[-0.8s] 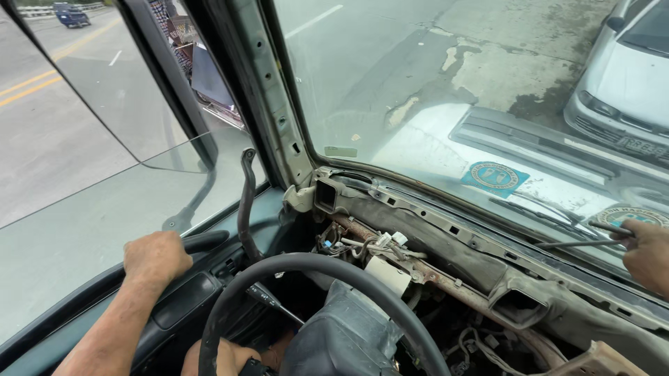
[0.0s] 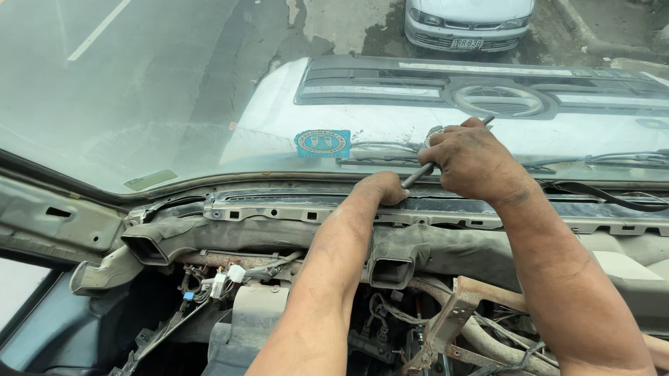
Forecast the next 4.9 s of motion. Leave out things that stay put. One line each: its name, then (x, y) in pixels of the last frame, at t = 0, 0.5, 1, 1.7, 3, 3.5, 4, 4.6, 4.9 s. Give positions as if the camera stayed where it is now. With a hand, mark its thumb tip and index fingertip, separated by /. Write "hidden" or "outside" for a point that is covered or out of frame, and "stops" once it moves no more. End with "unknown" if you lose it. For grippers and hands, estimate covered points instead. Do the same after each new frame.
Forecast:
right hand: (445, 167)/(422, 165) (450, 161)/(442, 150) (441, 160)/(438, 149) (442, 156)/(441, 141) (436, 158)/(436, 146) (446, 162)/(428, 167) (442, 156)/(430, 148) (443, 157)/(434, 142) (443, 148)/(426, 133)

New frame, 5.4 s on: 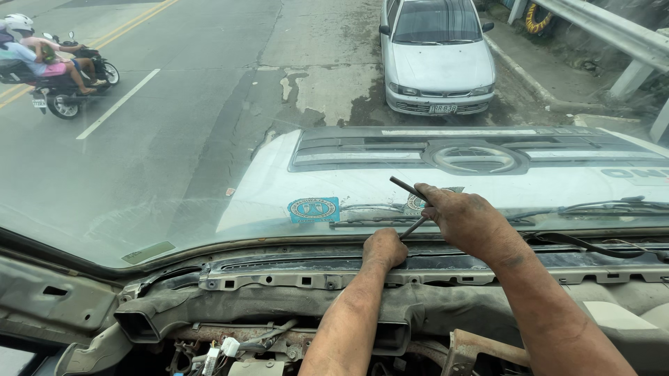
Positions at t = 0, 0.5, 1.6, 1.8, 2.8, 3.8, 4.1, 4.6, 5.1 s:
right hand: (431, 208)/(421, 192) (444, 212)/(424, 221) (441, 211)/(438, 196) (435, 211)/(435, 197) (440, 208)/(434, 191) (441, 211)/(438, 200) (451, 206)/(434, 204) (440, 215)/(438, 205) (456, 212)/(432, 212)

